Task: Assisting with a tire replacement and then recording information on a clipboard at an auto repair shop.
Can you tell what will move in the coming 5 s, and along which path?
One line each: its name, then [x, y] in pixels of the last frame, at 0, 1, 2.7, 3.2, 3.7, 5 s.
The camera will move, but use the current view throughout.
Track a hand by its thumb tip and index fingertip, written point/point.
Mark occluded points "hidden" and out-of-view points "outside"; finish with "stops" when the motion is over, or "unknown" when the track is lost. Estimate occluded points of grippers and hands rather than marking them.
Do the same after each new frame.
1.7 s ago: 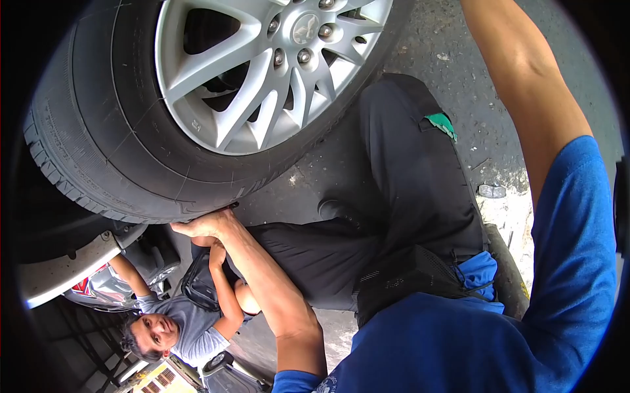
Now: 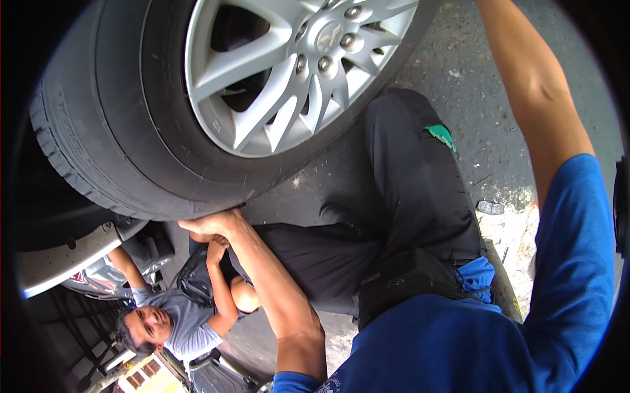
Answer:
car wheel with silver alloy rim: [290, 54] [286, 37] [259, 57] [286, 44] [288, 42] [272, 68]
green and red work gloves: hidden [191, 200] [196, 187] [194, 194] [197, 193] hidden
left hand: [171, 227]/[172, 200] [188, 208]/[194, 195] [190, 195]/[196, 179] [191, 200]/[200, 187] [193, 200]/[206, 189] [170, 217]/[171, 189]

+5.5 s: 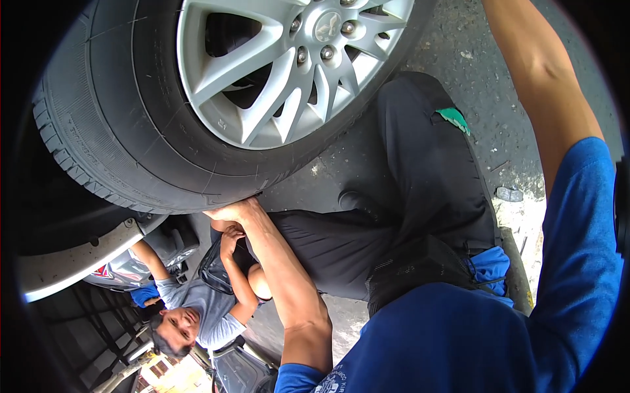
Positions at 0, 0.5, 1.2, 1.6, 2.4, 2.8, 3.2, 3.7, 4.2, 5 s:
car wheel with silver alloy rim: [290, 44] [314, 26] [302, 19] [293, 25] [301, 30] [306, 30] [303, 32] [304, 28] [302, 31] [306, 29]
green and red work gloves: hidden hidden [211, 182] [203, 153] [213, 129] stops
left hand: [196, 192]/[198, 167] [213, 190]/[217, 162] [211, 183]/[213, 166] [200, 159]/[208, 142] [209, 138]/[220, 128] [209, 140]/[219, 129] [208, 141]/[219, 130] [207, 140]/[220, 128] [207, 143]/[220, 130] [211, 141]/[225, 126]

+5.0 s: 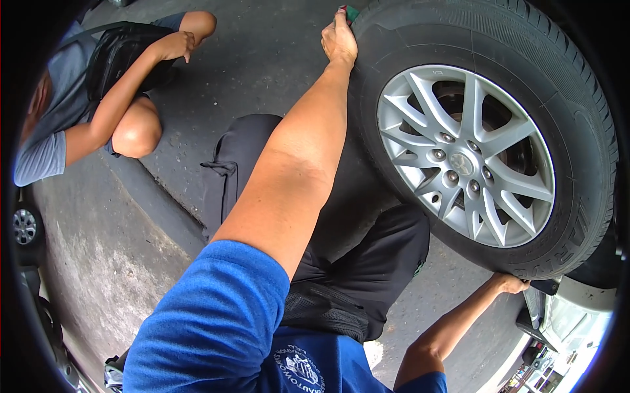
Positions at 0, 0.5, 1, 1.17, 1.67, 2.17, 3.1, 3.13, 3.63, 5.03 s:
car wheel with silver alloy rim: [471, 149] [478, 152] [441, 120] [444, 125] [455, 128] [462, 134] [443, 119] [444, 121] [446, 121] [459, 128]
green and red work gloves: [348, 14] [365, 13] [345, 10] [339, 9] [320, 7] [337, 8] hidden hidden hidden [298, 16]
left hand: [340, 10]/[347, 22] [345, 8]/[347, 18] [321, 4]/outside [333, 10]/[330, 8] [325, 9]/[318, 12] [336, 5]/[345, 10] [302, 8]/[319, 10] [302, 8]/[318, 10] [295, 21]/[311, 19] [301, 15]/[315, 17]
right hand: [530, 276]/[532, 262] [524, 278]/[526, 272] [525, 276]/[524, 269] [521, 282]/[520, 274] [519, 268]/[522, 267] [521, 272]/[524, 273] [521, 284]/[521, 268] [521, 283]/[521, 268] [525, 271]/[522, 257] [532, 258]/[533, 244]

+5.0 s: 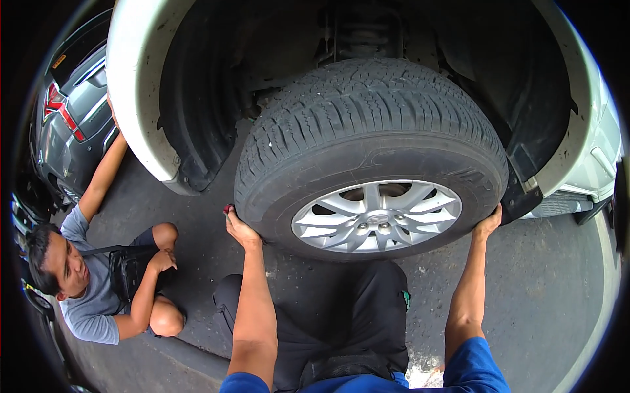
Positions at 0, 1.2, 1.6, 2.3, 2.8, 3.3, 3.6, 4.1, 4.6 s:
car wheel with silver alloy rim: [374, 192] [368, 191] [380, 221] [389, 214] [389, 214] [389, 214] hidden hidden hidden
green and red work gloves: [228, 209] [246, 214] hidden hidden [570, 174] [598, 219] [539, 224] hidden hidden
left hand: [230, 209]/[238, 203] [244, 214]/[251, 212] [241, 218]/[239, 218] [337, 130]/[335, 145] [578, 176]/[566, 192] [604, 211]/[592, 220] [547, 236]/[539, 223] [578, 268]/[574, 268] [611, 262]/[612, 265]
right hand: [501, 204]/[494, 195] [475, 75]/[476, 55] [430, 134]/[442, 121] [434, 392]/outside [547, 235]/[518, 245] [613, 222]/[591, 220] [576, 341]/[566, 348] unknown

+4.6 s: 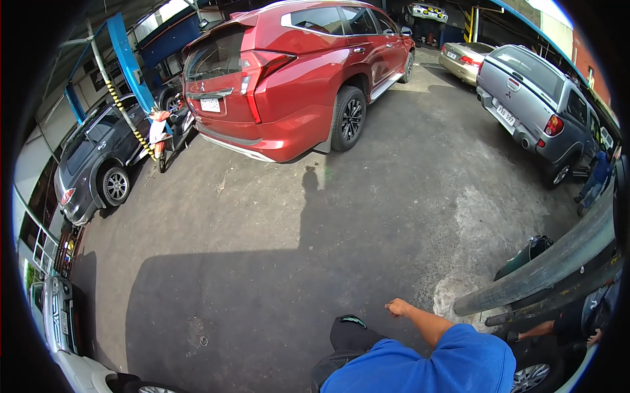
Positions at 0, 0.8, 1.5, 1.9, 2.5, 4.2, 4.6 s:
green and red work gloves: hidden [241, 359] [272, 243] [256, 238] [268, 252] [272, 240] [278, 244]
left hand: outside [231, 356]/[239, 365] [269, 249]/[281, 245] [254, 243]/[265, 242] [267, 253]/[280, 255] [271, 245]/[286, 243] [278, 248]/[286, 248]
right hand: [382, 306]/[385, 309] [210, 209]/[212, 213] [157, 288]/[159, 286] [192, 293]/[192, 290] [159, 328]/[158, 320] [171, 318]/[173, 311] [192, 247]/[184, 252]

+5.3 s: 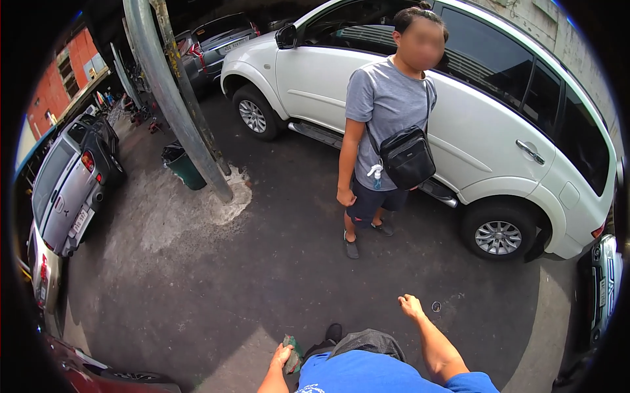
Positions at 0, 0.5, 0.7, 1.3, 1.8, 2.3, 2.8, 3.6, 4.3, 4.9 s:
green and red work gloves: [291, 354] [292, 344] [328, 303] [387, 277] [382, 293] [379, 303] [459, 319] [542, 345] [559, 353] hidden
left hand: [292, 347]/[290, 346] [293, 334]/[294, 336] [332, 302]/[333, 302] [388, 273]/[386, 273] [315, 305]/[312, 307] [387, 306]/[383, 301] [460, 326]/[460, 317] [543, 351]/[541, 349] [561, 355]/[558, 352] unknown
right hand: [398, 301]/[401, 307] [414, 358]/[410, 362] [410, 320]/[405, 324] [384, 280]/[368, 278] [415, 376]/[412, 379] [438, 387]/[432, 388] outside outside unknown

